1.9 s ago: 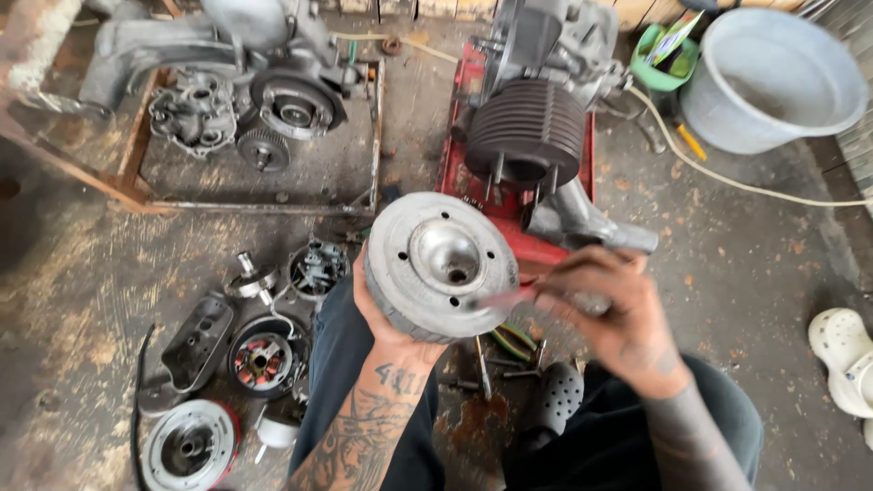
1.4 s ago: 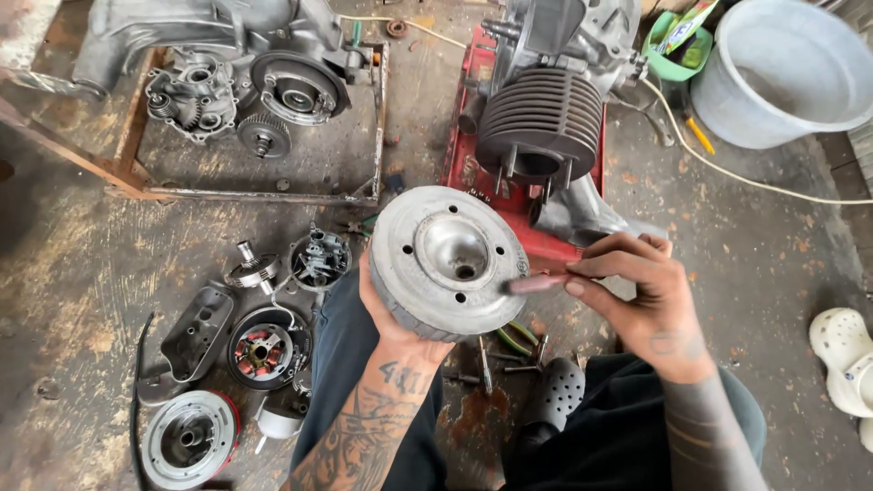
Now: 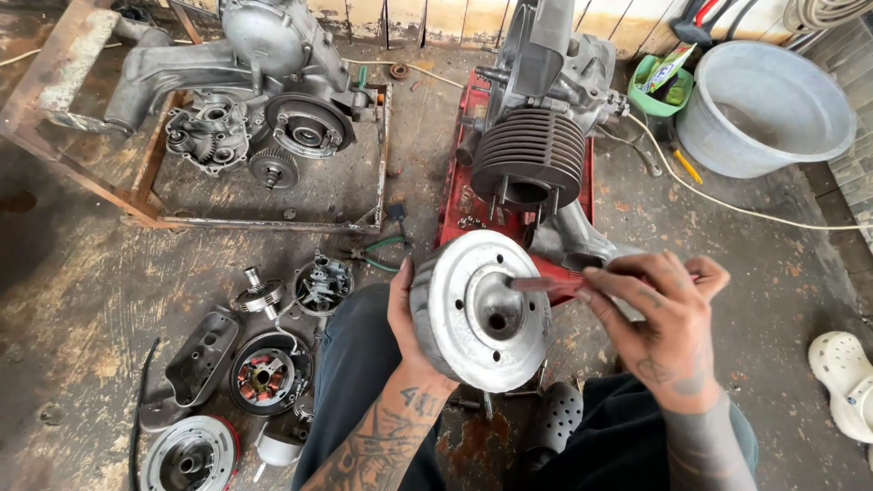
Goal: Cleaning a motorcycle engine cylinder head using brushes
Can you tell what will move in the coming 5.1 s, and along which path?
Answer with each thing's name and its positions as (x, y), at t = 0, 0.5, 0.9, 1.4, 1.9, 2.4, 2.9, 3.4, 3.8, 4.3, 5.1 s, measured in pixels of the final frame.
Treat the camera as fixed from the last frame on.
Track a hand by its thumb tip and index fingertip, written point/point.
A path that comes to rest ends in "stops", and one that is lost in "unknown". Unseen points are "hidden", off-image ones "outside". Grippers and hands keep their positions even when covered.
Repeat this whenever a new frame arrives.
round aluminum cylinder head: (483, 311) (490, 315) (489, 315) (476, 305) (480, 311) (500, 323) (509, 339) (511, 334) (484, 305) (462, 301) (487, 307)
pink toothbrush: (578, 284) (557, 289) (558, 283) (581, 290) (555, 311) (564, 272) (564, 281) (547, 311) (543, 341) (563, 279) (574, 308)
left hand: (406, 266)/(466, 251) (421, 267)/(473, 253) (419, 269)/(473, 254) (402, 262)/(461, 251) (407, 263)/(465, 253) (435, 272)/(481, 265) (445, 274)/(499, 272) (445, 272)/(514, 269) (411, 257)/(477, 243) (381, 263)/(430, 249) (417, 260)/(463, 250)
right hand: (575, 293)/(582, 278) (548, 302)/(559, 286) (549, 300)/(560, 281) (578, 311)/(580, 289) (556, 332)/(553, 310) (553, 282)/(559, 271) (557, 299)/(560, 281) (540, 326)/(537, 308) (545, 363)/(543, 351) (554, 295)/(557, 283) (584, 321)/(580, 314)

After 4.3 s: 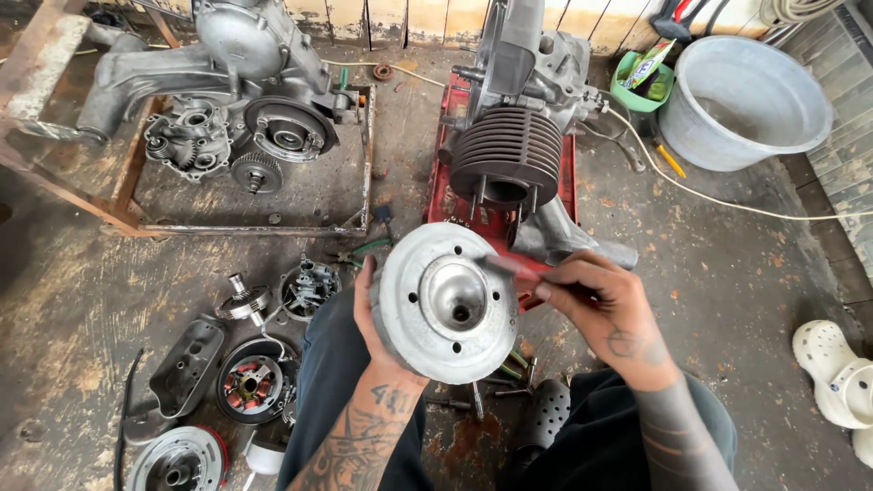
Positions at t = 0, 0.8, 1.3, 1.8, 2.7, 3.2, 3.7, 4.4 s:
round aluminum cylinder head: (446, 303) (471, 308) (457, 305) (465, 335) (477, 365) (518, 357) (514, 370) (524, 357)
pink toothbrush: (543, 278) (554, 307) (529, 269) (559, 314) (556, 264) (591, 264) (523, 262) (552, 444)
left hand: (364, 268)/(413, 252) (400, 264)/(447, 252) (380, 225)/(425, 201) (391, 225)/(434, 196) (437, 388)/(407, 325) (477, 347)/(463, 324) (497, 337)/(495, 289) (491, 323)/(506, 292)
right hand: (535, 294)/(538, 283) (565, 319)/(560, 312) (524, 277)/(516, 273) (559, 322)/(546, 298) (520, 308)/(515, 280) (561, 309)/(550, 290) (506, 316)/(495, 297) (552, 453)/(557, 437)

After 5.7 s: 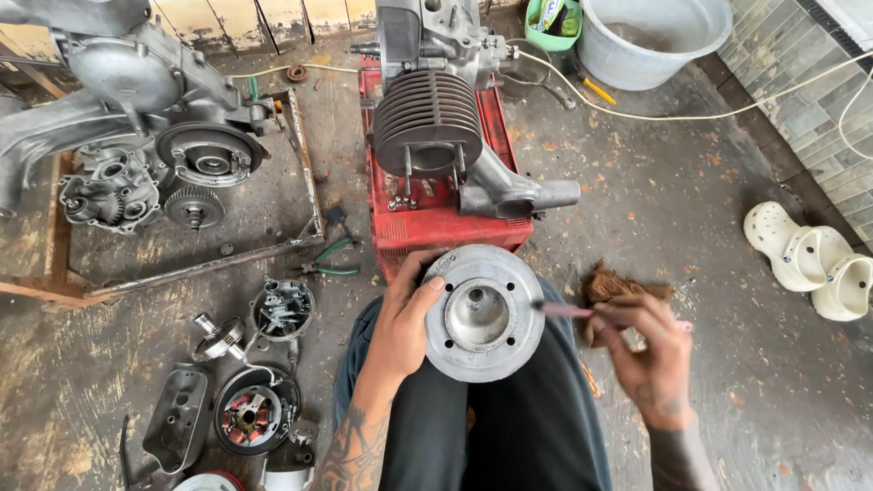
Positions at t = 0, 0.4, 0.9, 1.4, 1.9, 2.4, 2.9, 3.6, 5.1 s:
pink toothbrush: (611, 316) (596, 323) (601, 325) (585, 359) (615, 314) (605, 315) (562, 355) (589, 328) (537, 303)
right hand: (592, 326)/(598, 311) (577, 338)/(578, 321) (581, 344)/(580, 326) (564, 374)/(563, 362) (592, 330)/(595, 322) (587, 331)/(594, 339) (544, 371)/(542, 357) (571, 349)/(568, 335) (540, 315)/(544, 300)

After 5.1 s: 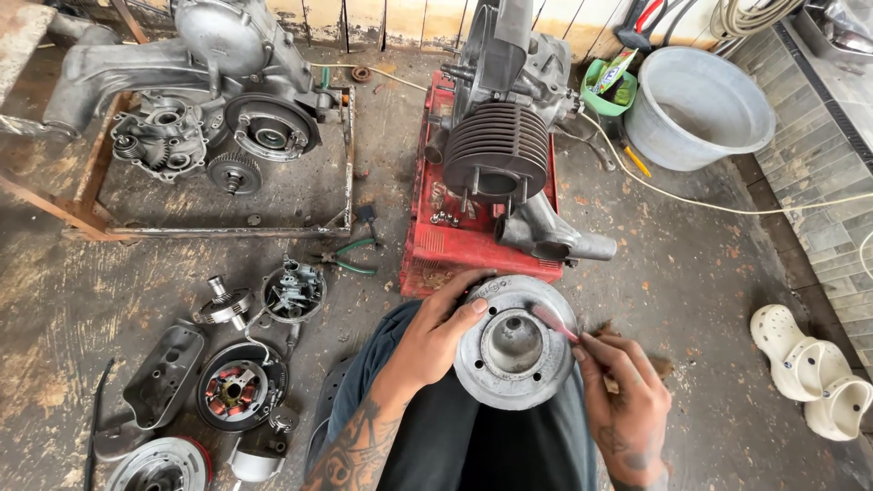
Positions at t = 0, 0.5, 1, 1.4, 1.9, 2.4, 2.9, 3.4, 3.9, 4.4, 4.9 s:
pink toothbrush: (577, 341) (566, 333) (550, 335) (543, 340) (560, 349) (559, 333) (557, 343) (560, 342) (550, 344) (523, 362) (544, 375)
left hand: (480, 307)/(494, 280) (481, 308)/(494, 281) (486, 310)/(497, 280) (500, 315)/(493, 282) (499, 313)/(495, 287) (482, 304)/(497, 281) (464, 287)/(497, 279) (472, 290)/(498, 280) (470, 288)/(494, 277) (458, 284)/(491, 280) (453, 287)/(488, 279)
right hand: (577, 353)/(584, 340) (568, 342)/(575, 330) (549, 347)/(552, 331) (538, 353)/(534, 328) (591, 384)/(590, 357) (582, 387)/(584, 339) (586, 391)/(582, 349) (587, 393)/(586, 353) (582, 397)/(576, 354) (559, 417)/(550, 375) (562, 412)/(552, 377)

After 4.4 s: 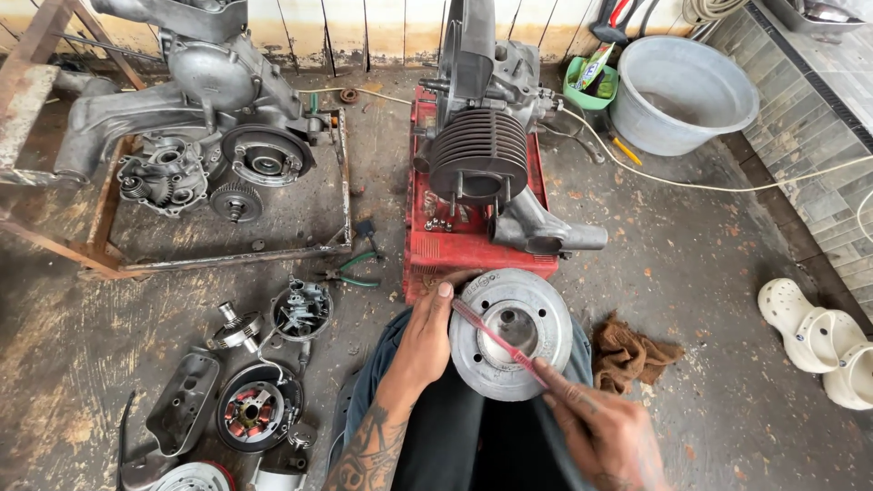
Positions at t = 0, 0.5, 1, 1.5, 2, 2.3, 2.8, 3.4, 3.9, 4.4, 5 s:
pink toothbrush: (516, 355) (537, 365) (545, 323) (535, 296) (538, 312) (538, 354) (552, 354) (599, 381) (617, 376) (617, 362) (597, 397)
right hand: (556, 405)/(542, 365) (559, 400)/(544, 366) (579, 350)/(555, 318) (590, 318)/(556, 288) (596, 329)/(558, 301) (580, 353)/(553, 335) (604, 358)/(569, 336) (636, 397)/(622, 374) (647, 400)/(635, 374) (646, 388)/(635, 362) (625, 418)/(608, 399)

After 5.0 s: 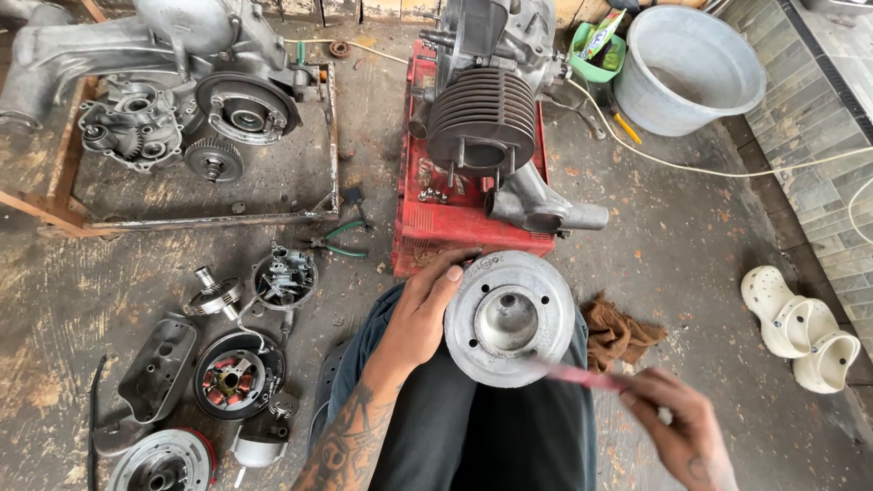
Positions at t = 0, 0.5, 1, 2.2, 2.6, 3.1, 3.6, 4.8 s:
pink toothbrush: (595, 381) (596, 365) (583, 334) (570, 371) (591, 376) (581, 381) (572, 387) (593, 368)
left hand: (456, 273)/(479, 257) (457, 273)/(481, 257) (459, 272)/(481, 258) (456, 274)/(476, 261) (455, 274)/(475, 261) (454, 274)/(474, 261) (455, 277)/(476, 260) (566, 358)/(531, 279)
right hand: (621, 402)/(606, 382) (621, 393)/(612, 369) (609, 369)/(607, 347) (603, 399)/(599, 369) (614, 406)/(609, 381) (604, 404)/(598, 381) (600, 410)/(596, 387) (617, 395)/(613, 377)

